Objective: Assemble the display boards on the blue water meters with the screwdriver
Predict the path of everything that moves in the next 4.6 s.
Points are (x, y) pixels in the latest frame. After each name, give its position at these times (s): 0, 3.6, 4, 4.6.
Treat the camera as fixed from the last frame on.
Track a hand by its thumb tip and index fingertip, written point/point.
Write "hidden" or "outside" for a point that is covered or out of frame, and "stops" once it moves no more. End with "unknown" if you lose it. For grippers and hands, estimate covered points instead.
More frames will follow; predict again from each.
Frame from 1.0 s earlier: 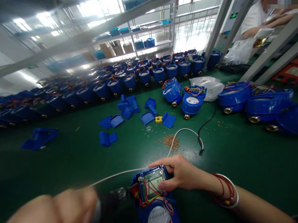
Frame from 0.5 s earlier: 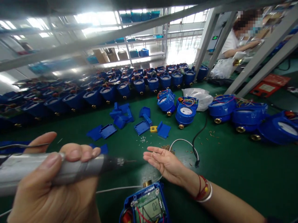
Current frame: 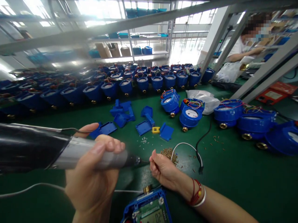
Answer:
grey electric screwdriver: (63, 152) hidden hidden (81, 164)
right hand: (153, 150)/(150, 161) (151, 165)/(147, 157) (149, 163)/(149, 153) (150, 161)/(149, 154)

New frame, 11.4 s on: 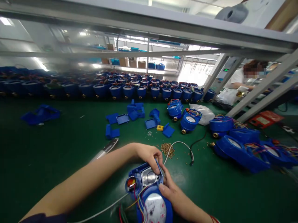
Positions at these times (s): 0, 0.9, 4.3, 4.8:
blue water meter: (149, 193) (155, 198) (155, 178) (155, 178)
green display board: hidden (115, 191) (151, 160) (151, 160)
blue plastic board holder: (112, 132) (112, 132) (149, 149) (153, 151)
left hand: (161, 171)/(163, 167) (116, 190)/(118, 176) (148, 143)/(139, 145) unknown
right hand: (161, 185)/(159, 163) (170, 178)/(166, 167) (161, 133)/(154, 141) (158, 139)/(154, 148)

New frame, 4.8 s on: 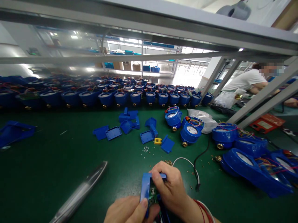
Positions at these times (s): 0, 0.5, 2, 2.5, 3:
blue plastic board holder: (149, 185) (146, 187) hidden (148, 169) (164, 209)
right hand: (155, 171)/(150, 180) (163, 159)/(157, 184) unknown

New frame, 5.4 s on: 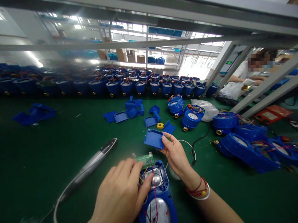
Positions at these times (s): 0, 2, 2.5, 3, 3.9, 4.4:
green display board: (145, 161) hidden (147, 163) (151, 160) stops
blue plastic board holder: (154, 139) (154, 155) (149, 152) (152, 151) stops
right hand: (163, 136)/(163, 134) (160, 150)/(158, 147) (159, 153)/(156, 150) (157, 161)/(161, 148) (154, 165)/(158, 149) (159, 158)/(160, 147)

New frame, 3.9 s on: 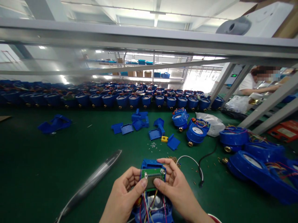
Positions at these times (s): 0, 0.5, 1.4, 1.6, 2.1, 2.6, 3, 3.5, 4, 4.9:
blue water meter: (155, 209) (155, 209) (155, 209) (155, 209) (155, 209) (155, 209) (155, 209) (155, 209) (161, 206) (158, 202)
green display board: (153, 179) (152, 177) (150, 177) (150, 176) (152, 177) (151, 174) (152, 177) (148, 202) (153, 200) (159, 198)
blue plastic board holder: (152, 166) (153, 164) (153, 163) (152, 162) (153, 164) (152, 162) (152, 165) (148, 185) (152, 185) (157, 185)
left hand: (148, 176)/(148, 179) (145, 173)/(141, 164) (139, 178)/(140, 171) (140, 182)/(142, 167) (146, 175)/(150, 165) (148, 174)/(150, 166) (149, 177)/(150, 174) (142, 191)/(143, 180) unknown
right hand: (155, 181)/(160, 164) (160, 174)/(162, 162) (163, 167)/(159, 160) (161, 171)/(158, 161) (156, 185)/(158, 162) (156, 178)/(162, 157) (155, 179)/(157, 171) (170, 170)/(163, 167) (167, 172)/(157, 181) (160, 222)/(156, 184)

